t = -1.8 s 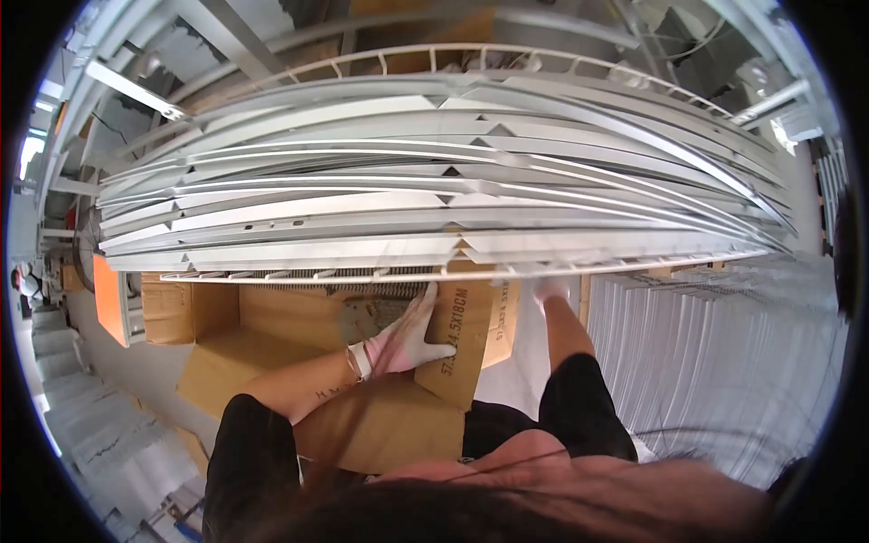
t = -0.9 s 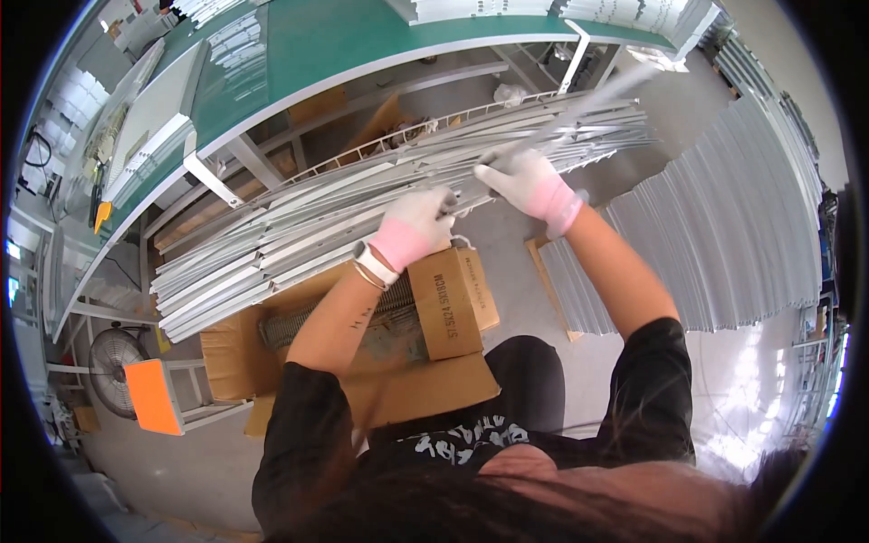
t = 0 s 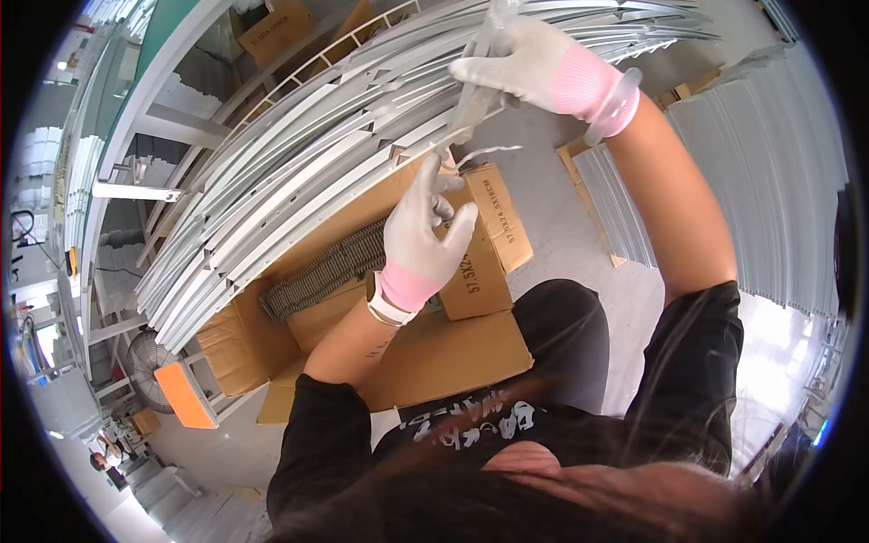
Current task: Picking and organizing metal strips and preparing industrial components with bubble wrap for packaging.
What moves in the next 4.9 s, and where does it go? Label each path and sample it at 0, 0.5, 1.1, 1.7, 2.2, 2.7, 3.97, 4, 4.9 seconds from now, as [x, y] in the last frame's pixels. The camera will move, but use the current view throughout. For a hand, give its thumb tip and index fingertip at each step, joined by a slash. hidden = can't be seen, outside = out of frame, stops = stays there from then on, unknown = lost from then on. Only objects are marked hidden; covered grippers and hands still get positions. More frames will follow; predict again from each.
white metal strip with plastic-wrapped end: [500, 19] [516, 41] [551, 53] [541, 44] [560, 54] [539, 49] [521, 55] [522, 53] [475, 65]
thin clear plastic tie: [478, 153] [462, 170] [481, 187] [477, 191] [478, 184] [477, 176] hidden hidden [460, 169]
left hand: [469, 215]/[434, 154] [479, 211]/[448, 145] [491, 205]/[457, 137] [492, 209]/[458, 143] [502, 203]/[447, 138] [510, 193]/[447, 140] [481, 156]/[480, 153] [483, 157]/[481, 154] [455, 159]/[464, 141]
right hand: [453, 74]/[467, 82] [485, 38]/[498, 76] [516, 56]/[512, 74] [507, 53]/[515, 82] [525, 57]/[520, 80] [511, 54]/[506, 70] [499, 54]/[510, 79] [503, 56]/[513, 82] [444, 94]/[482, 105]

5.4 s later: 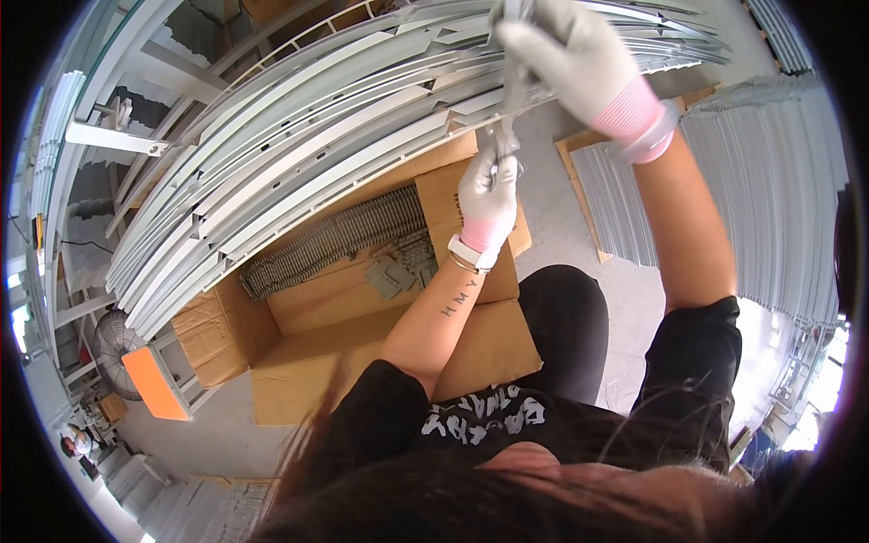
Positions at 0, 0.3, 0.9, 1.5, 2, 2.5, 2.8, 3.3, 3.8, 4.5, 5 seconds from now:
white metal strip with plastic-wrapped end: [516, 34] [508, 42] [508, 55] [501, 65] [521, 57] [506, 57] [488, 56] [520, 52] [492, 51] [449, 52] [509, 40]
thin clear plastic tie: [494, 163] [498, 170] [512, 137] [503, 139] [509, 143] [516, 149] [515, 144] [512, 137] [504, 130] [546, 144] [533, 140]
left hand: [510, 158]/[514, 148] [516, 174]/[511, 160] [474, 129]/[458, 108] [471, 157]/[468, 144] [483, 169]/[476, 151] [488, 164]/[511, 162] [511, 169]/[515, 150] [483, 165]/[481, 144] [482, 126]/[502, 142] [508, 160]/[503, 142] [513, 157]/[510, 151]
right hand: [504, 25]/[500, 21] [499, 79]/[511, 57] [532, 146]/[526, 125] [494, 158]/[482, 145] [534, 163]/[523, 157] [541, 194]/[543, 193] [506, 206]/[511, 205] [466, 207]/[472, 194] [503, 117]/[494, 127] [558, 133]/[551, 136] [556, 134]/[558, 131]

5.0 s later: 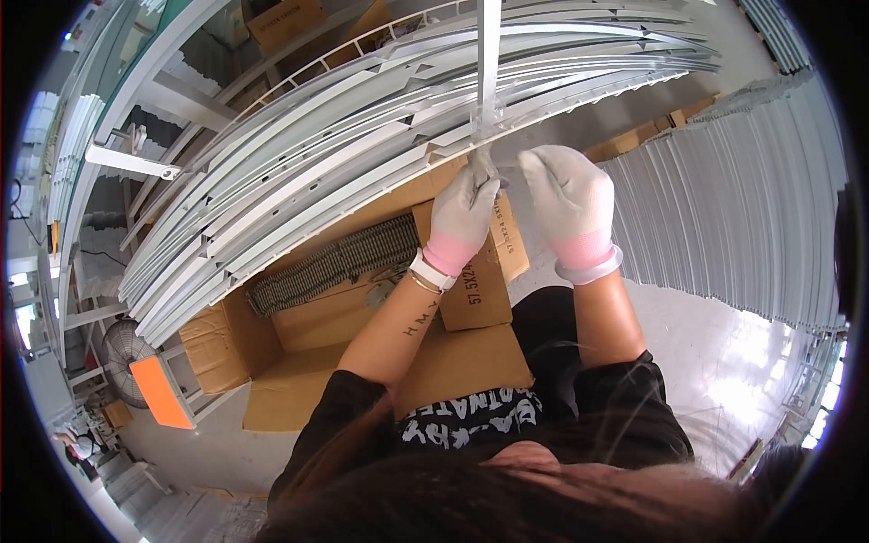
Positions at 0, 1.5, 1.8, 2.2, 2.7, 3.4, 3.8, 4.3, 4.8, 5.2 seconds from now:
white metal strip with plastic-wrapped end: [487, 68] [522, 75] [466, 79] [483, 46] [511, 59] [533, 82] [527, 83] [517, 74] [515, 75] [535, 75]
thin clear plastic tie: [508, 166] [493, 154] [490, 151] hidden hidden [493, 143] [485, 146] [479, 138] [477, 139] hidden
left hand: [496, 182]/[494, 177] [471, 201]/[449, 173] [494, 190]/[490, 181] [491, 181]/[485, 176] [484, 165]/[467, 137] [492, 151]/[483, 131] [475, 157]/[469, 135] [478, 151]/[470, 130] [480, 154]/[467, 132] [476, 148]/[467, 133]
right hand: [529, 158]/[532, 156] [505, 156]/[503, 151] [506, 169]/[503, 169] [474, 133]/[483, 117] [479, 121]/[484, 104] [503, 151]/[487, 144] [500, 155]/[481, 141] [490, 142]/[482, 129] [490, 141]/[469, 127] [542, 146]/[534, 132]

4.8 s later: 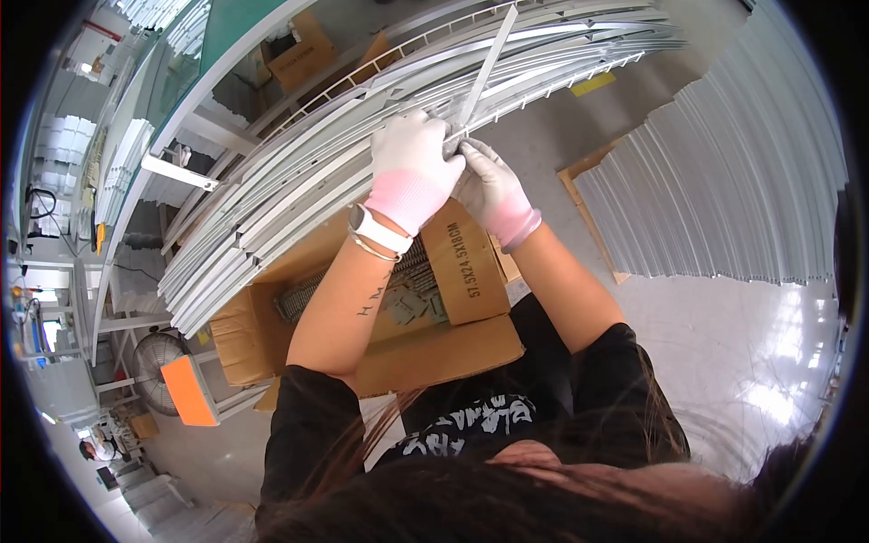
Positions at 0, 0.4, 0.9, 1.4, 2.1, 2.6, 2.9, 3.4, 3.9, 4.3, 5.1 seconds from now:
white metal strip with plastic-wrapped end: [478, 86] [495, 83] [462, 73] [410, 98] [435, 86] [441, 81] [437, 83] [448, 81] [474, 85] [480, 87] [472, 82]
left hand: [456, 154]/[444, 137] [454, 151]/[445, 139] [462, 153]/[446, 142] [437, 160]/[438, 138] [452, 141]/[453, 118] [449, 139]/[449, 125] [448, 135]/[438, 127] [449, 136]/[439, 130] [447, 143]/[441, 110] [441, 158]/[443, 116] [450, 156]/[443, 128]
right hand: [466, 144]/[451, 136] [511, 142]/[504, 132] [471, 61]/[499, 21] [435, 118]/[407, 86] [516, 110]/[500, 94] [466, 142]/[458, 150] [476, 143]/[473, 152] [465, 137]/[464, 147] [465, 164]/[463, 161] [466, 160]/[466, 156] [471, 156]/[486, 161]

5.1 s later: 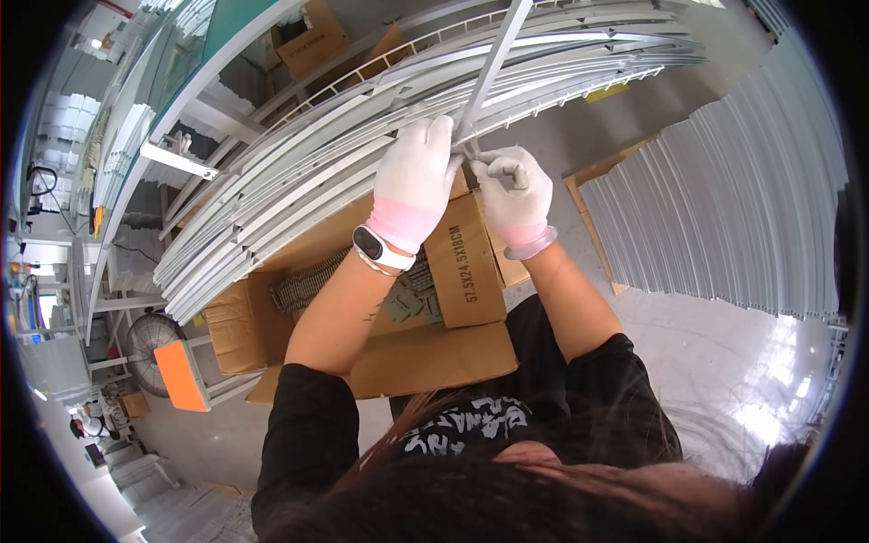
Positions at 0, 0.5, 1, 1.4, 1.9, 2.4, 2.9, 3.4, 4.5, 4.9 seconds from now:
white metal strip with plastic-wrapped end: [483, 84] [492, 81] [491, 86] [437, 97] [408, 99] [403, 102] [441, 93] [425, 90] [408, 92] [408, 91]
left hand: [455, 160]/[450, 130] [455, 159]/[448, 140] [440, 192]/[440, 180] [466, 196]/[459, 171] [454, 174]/[462, 159] [458, 171]/[466, 164] [454, 150]/[462, 151] [461, 150]/[459, 142] [465, 155]/[468, 148] [464, 146]/[476, 150]
right hand: [478, 162]/[492, 168] [484, 157]/[476, 137] [492, 160]/[490, 153] [485, 166]/[479, 166] [466, 177]/[462, 161] [471, 177]/[462, 159] [490, 153]/[485, 144] [471, 151]/[465, 149] [481, 134]/[477, 133] [500, 137]/[489, 135]

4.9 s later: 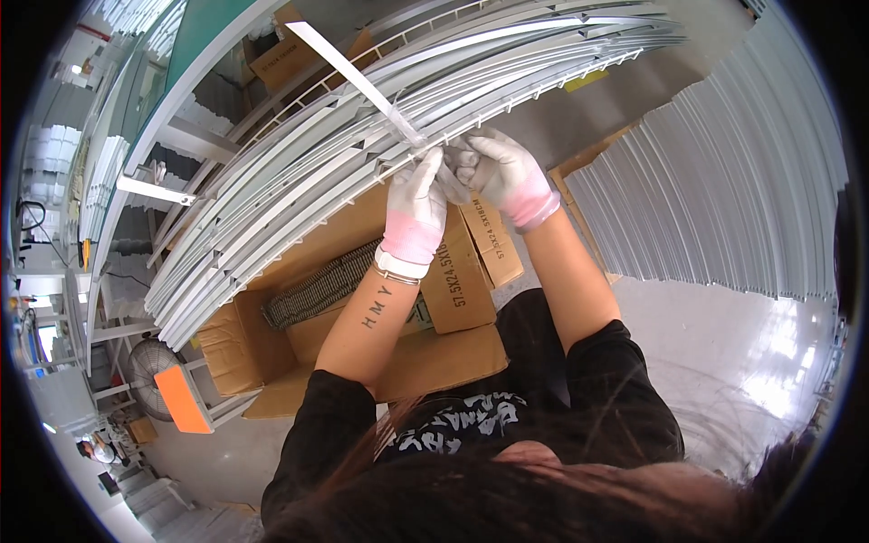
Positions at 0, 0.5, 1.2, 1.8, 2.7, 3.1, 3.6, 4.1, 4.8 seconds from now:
white metal strip with plastic-wrapped end: [376, 98] [370, 101] [381, 103] [407, 98] [398, 101] [396, 100] [409, 94] [417, 94] [400, 99]
thin clear plastic tie: [452, 147] [453, 156] [437, 150] [437, 160] [438, 167] [438, 161] [444, 158] [446, 165] [439, 163]
left hand: [436, 150]/[450, 153] [425, 148]/[437, 140] [433, 162]/[438, 150] [439, 174]/[442, 165] [442, 181]/[434, 165] [441, 182]/[437, 164] [443, 182]/[434, 164] [442, 173]/[436, 167] [424, 164]/[434, 166]
right hand: [475, 137]/[464, 135] [468, 150]/[463, 146] [452, 162]/[442, 147] [448, 163]/[452, 155] [447, 171]/[446, 166] [445, 168]/[455, 157] [452, 161]/[453, 149] [455, 159]/[452, 166] [450, 169]/[447, 167]

